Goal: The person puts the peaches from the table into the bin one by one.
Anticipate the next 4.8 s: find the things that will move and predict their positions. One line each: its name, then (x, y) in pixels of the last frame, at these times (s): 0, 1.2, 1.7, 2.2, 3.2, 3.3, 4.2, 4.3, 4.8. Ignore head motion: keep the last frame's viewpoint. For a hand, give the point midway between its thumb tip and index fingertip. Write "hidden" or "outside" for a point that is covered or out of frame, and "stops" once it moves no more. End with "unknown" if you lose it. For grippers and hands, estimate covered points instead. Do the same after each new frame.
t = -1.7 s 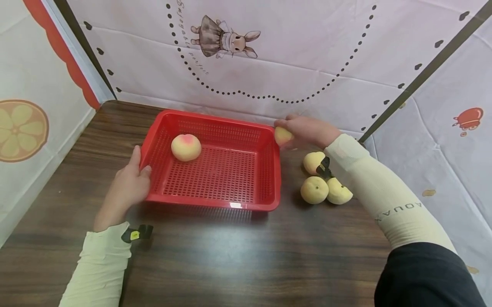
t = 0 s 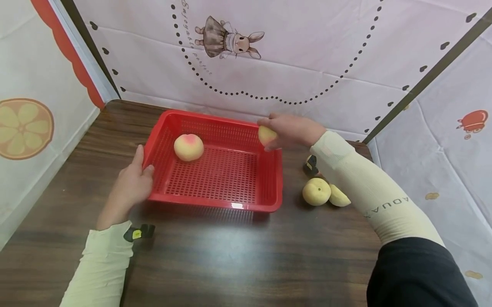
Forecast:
yellow-pink peach: (269, 136) (254, 135) (248, 135) (244, 136) (237, 138) (236, 137) (228, 138) stops
right hand: (251, 139) (236, 140) (230, 139) (225, 139) (219, 141) (218, 141) (210, 143) (210, 143) (205, 142)

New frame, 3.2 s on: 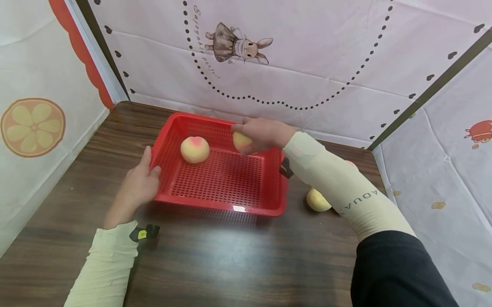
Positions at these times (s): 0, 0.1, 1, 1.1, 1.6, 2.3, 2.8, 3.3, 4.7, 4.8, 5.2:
yellow-pink peach: (244, 141) (243, 140) (234, 141) (234, 141) (231, 141) (226, 140) (226, 140) (226, 142) (226, 148) stops
right hand: (226, 144) (225, 144) (217, 146) (217, 145) (212, 144) (209, 144) (209, 144) (208, 146) (208, 151) stops

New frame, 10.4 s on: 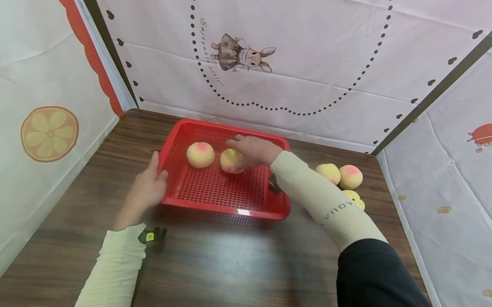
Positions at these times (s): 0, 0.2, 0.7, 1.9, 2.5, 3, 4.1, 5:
right hand: (218, 159) (219, 160) (223, 160) (245, 158) (258, 157) (274, 156) (322, 160) (332, 174)

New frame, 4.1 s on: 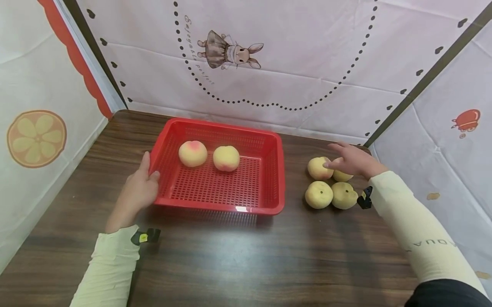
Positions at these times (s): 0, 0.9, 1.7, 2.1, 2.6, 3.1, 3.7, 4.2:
yellow-pink peach: (343, 171) (340, 170) (339, 172) (341, 170) (345, 166) (349, 163) (343, 159) (334, 155)
right hand: (314, 155) (324, 169) (323, 169) (325, 168) (329, 165) (335, 162) (328, 158) (319, 155)

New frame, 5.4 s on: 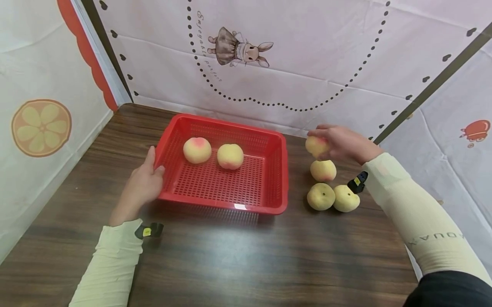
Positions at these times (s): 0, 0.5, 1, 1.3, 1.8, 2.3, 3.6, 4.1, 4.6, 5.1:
yellow-pink peach: (317, 146) (311, 143) (303, 141) (298, 140) (289, 140) (278, 140) (263, 142) (261, 143) (260, 145) (259, 148)
right hand: (302, 147) (296, 144) (289, 142) (283, 142) (275, 142) (264, 141) (250, 146) (247, 149) stops

